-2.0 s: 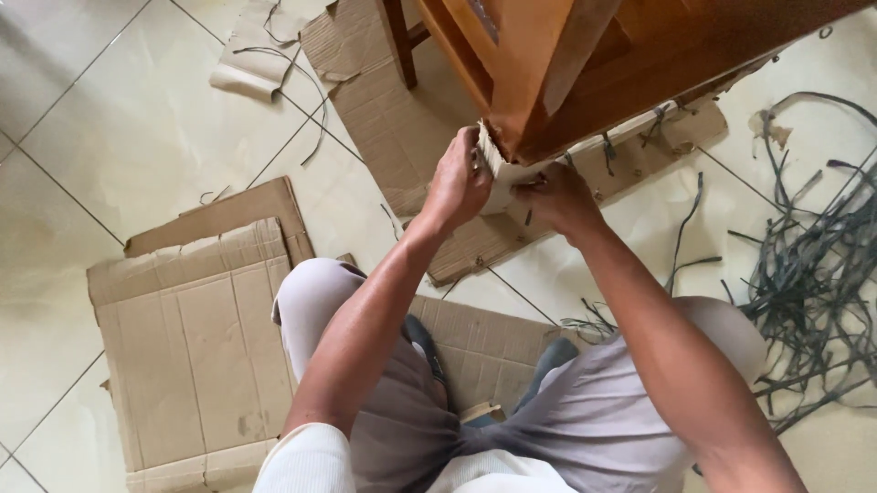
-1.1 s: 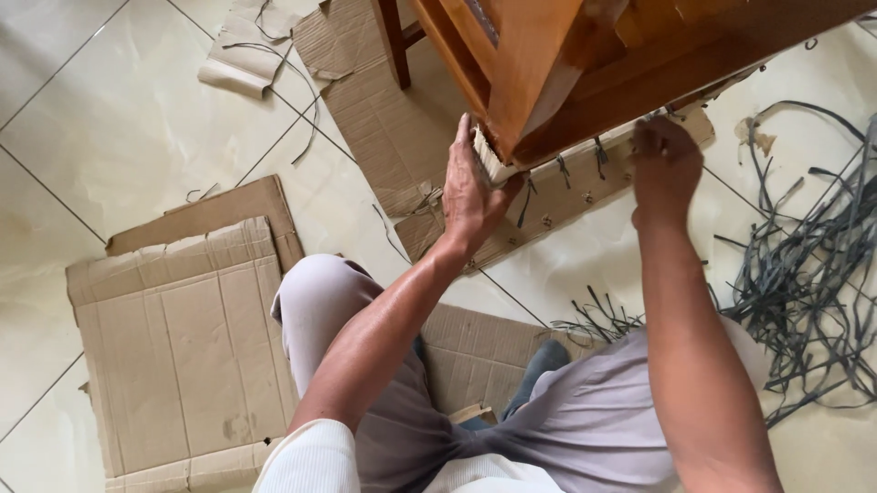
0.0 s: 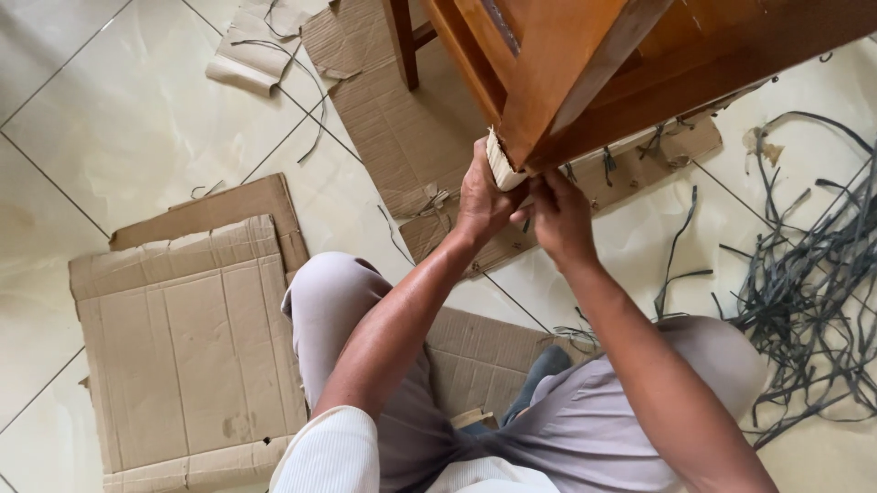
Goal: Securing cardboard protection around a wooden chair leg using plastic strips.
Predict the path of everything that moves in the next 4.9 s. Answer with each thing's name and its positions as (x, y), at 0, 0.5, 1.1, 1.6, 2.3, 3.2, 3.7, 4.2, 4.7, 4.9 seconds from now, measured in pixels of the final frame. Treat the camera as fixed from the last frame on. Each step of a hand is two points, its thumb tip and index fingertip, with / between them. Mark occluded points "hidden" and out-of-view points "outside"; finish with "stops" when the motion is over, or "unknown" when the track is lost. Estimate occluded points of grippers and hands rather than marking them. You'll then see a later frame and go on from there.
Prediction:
short dark plastic strip: hidden hidden (465, 151) (483, 153) (488, 163) (497, 159) (498, 159) (499, 158) (500, 175) (495, 171)
left hand: (533, 177)/(499, 133) (515, 193)/(483, 117) (475, 202)/(461, 143) (483, 150)/(486, 141) (487, 149)/(477, 152) (514, 184)/(493, 134) (521, 174)/(494, 134) (525, 171)/(491, 131) (487, 178)/(482, 174) (488, 194)/(482, 195)
right hand: (533, 179)/(524, 162) (495, 188)/(504, 171) (488, 184)/(496, 169) (495, 170)/(504, 158) (494, 168)/(502, 155) (503, 176)/(506, 156) (537, 176)/(543, 147) (532, 187)/(528, 179) (512, 183)/(509, 186) (508, 181)/(506, 183)

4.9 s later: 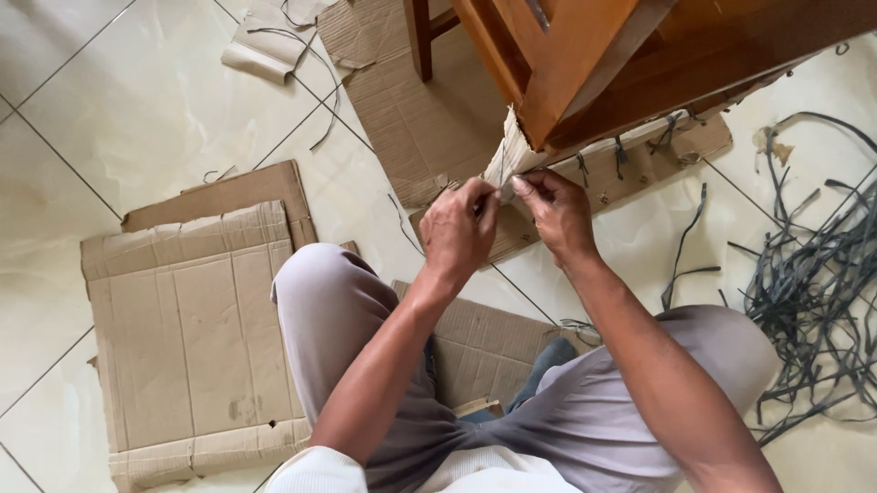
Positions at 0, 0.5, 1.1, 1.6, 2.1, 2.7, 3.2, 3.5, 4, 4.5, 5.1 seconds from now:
left hand: (497, 193)/(490, 194) (519, 212)/(514, 207) (500, 188)/(497, 195) (508, 201)/(492, 202) (470, 165)/(492, 171) (501, 179)/(506, 178) (503, 192)/(506, 180) (499, 187)/(495, 180) (492, 163)/(484, 163) (492, 154)/(491, 150) (504, 193)/(508, 187)
right hand: (516, 181)/(513, 183) (521, 181)/(515, 184) (519, 187)/(515, 193) (522, 192)/(522, 184) (516, 192)/(518, 187) (518, 182)/(526, 179) (517, 190)/(517, 180) (522, 193)/(524, 179) (545, 184)/(541, 175) (542, 194)/(536, 187) (526, 188)/(519, 171)

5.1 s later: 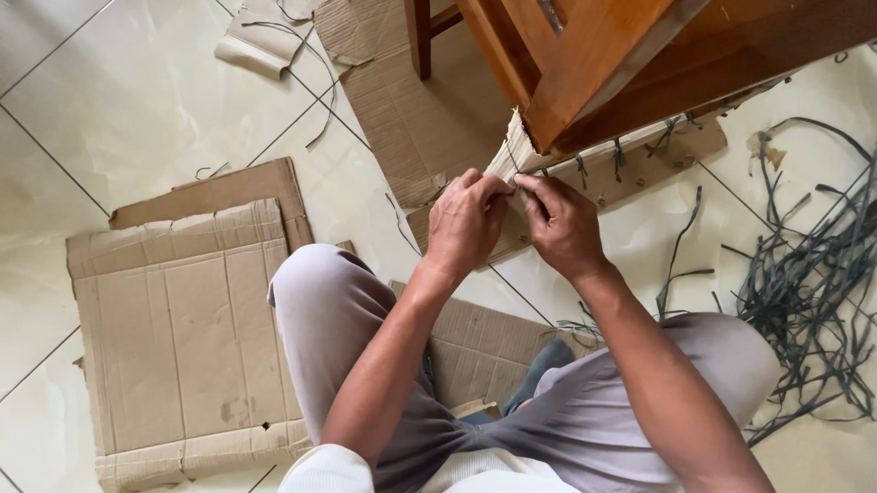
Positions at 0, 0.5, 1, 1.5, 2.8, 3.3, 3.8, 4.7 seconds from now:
short dark plastic strip: (517, 167) (516, 171) (514, 173) (516, 172) (516, 174) (516, 175) (516, 174) (519, 194)
left hand: (504, 199)/(507, 192) (483, 157)/(496, 164) (507, 175)/(502, 176) (510, 178)/(505, 175) (506, 186)/(508, 171) (507, 185)/(509, 178) (508, 184)/(504, 176) (512, 172)/(499, 167)
right hand: (525, 194)/(519, 177) (517, 193)/(518, 178) (521, 191)/(517, 179) (524, 181)/(533, 181) (521, 191)/(520, 183) (523, 191)/(519, 183) (521, 191)/(519, 183) (522, 212)/(521, 208)

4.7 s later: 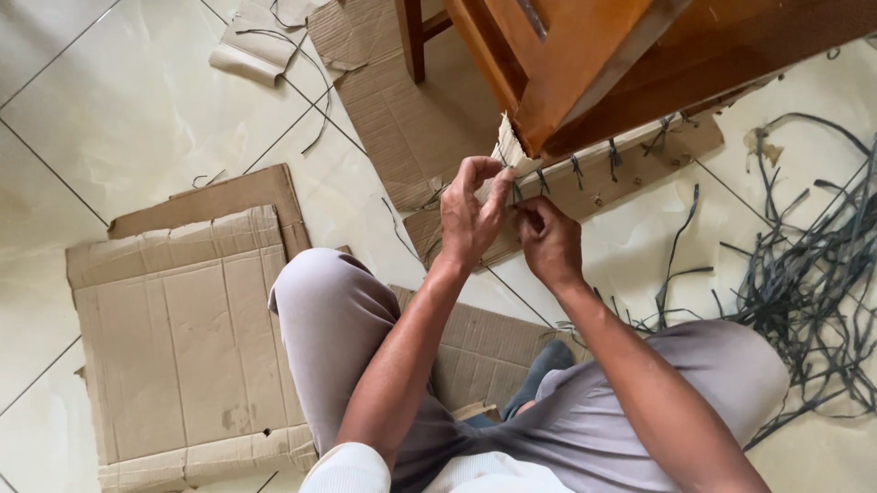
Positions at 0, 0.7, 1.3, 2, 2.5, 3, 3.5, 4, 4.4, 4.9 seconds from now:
short dark plastic strip: (678, 233) (678, 233) (678, 233) (678, 233) (678, 233) (678, 233) (678, 233) (678, 233) (565, 257) (549, 244)
long dark plastic strip: (687, 271) (687, 271) (687, 271) (687, 271) (687, 271) (664, 259) (677, 309) (681, 271) stops
left hand: (508, 172)/(496, 167) (526, 228)/(515, 227) (558, 306)/(550, 301) (545, 326)/(540, 321) (543, 321)/(536, 316) (551, 316)/(546, 313) (551, 318)/(546, 314) (540, 313)/(534, 310) (549, 279)/(545, 277) (511, 223)/(513, 224)
right hand: (520, 212)/(519, 208) (536, 242)/(541, 242) (576, 299)/(579, 302) (624, 305)/(638, 299) (622, 301)/(624, 295) (647, 281)/(653, 277) (691, 320)/(725, 318) (584, 307)/(594, 290) (564, 280)/(563, 277) (568, 260)/(568, 266)

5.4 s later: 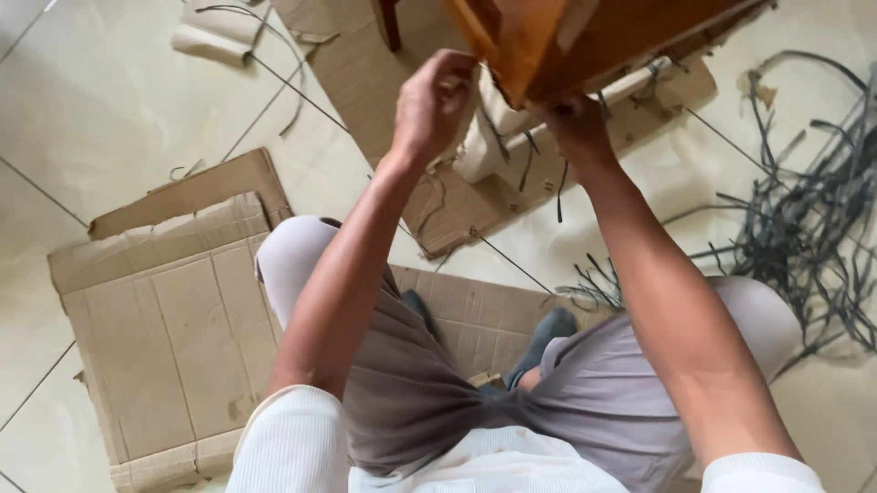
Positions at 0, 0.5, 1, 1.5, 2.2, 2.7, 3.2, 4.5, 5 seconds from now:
short dark plastic strip: (562, 185) (519, 168) (475, 151) (478, 158) (480, 167) (486, 168) (484, 166) (481, 158) (483, 158)
left hand: (472, 83)/(475, 61) (461, 128)/(465, 121) (470, 158)/(473, 132) (473, 171)/(472, 173) (480, 188)/(481, 192) (485, 193)/(487, 183) (485, 196)/(488, 183) (476, 172)/(480, 175) (473, 182)/(478, 160)
right hand: (538, 108)/(545, 107) (513, 125)/(517, 103) (519, 166)/(519, 171) (498, 185)/(499, 188) (468, 212)/(476, 211) (490, 166)/(497, 164) (488, 176)/(493, 179) (491, 171)/(496, 168) (494, 183)/(489, 173)

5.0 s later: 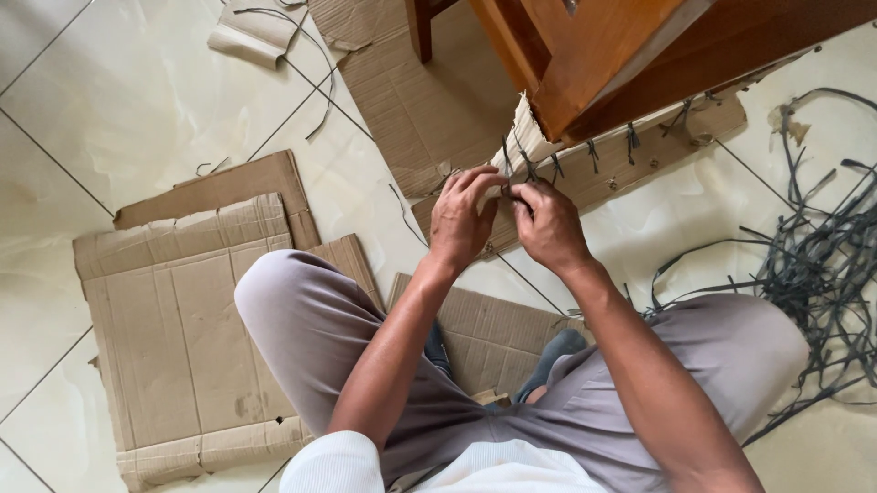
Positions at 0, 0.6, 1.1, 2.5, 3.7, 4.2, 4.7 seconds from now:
left hand: (494, 200)/(502, 179) (499, 201)/(492, 195) (479, 167)/(472, 166) (488, 207)/(494, 198) (500, 168)/(496, 176) (496, 185)/(495, 182) (499, 182)/(499, 179)
right hand: (515, 203)/(511, 192) (515, 203)/(513, 190) (526, 190)/(532, 186) (506, 194)/(503, 179) (516, 184)/(520, 181) (509, 194)/(507, 183) (506, 201)/(501, 187)

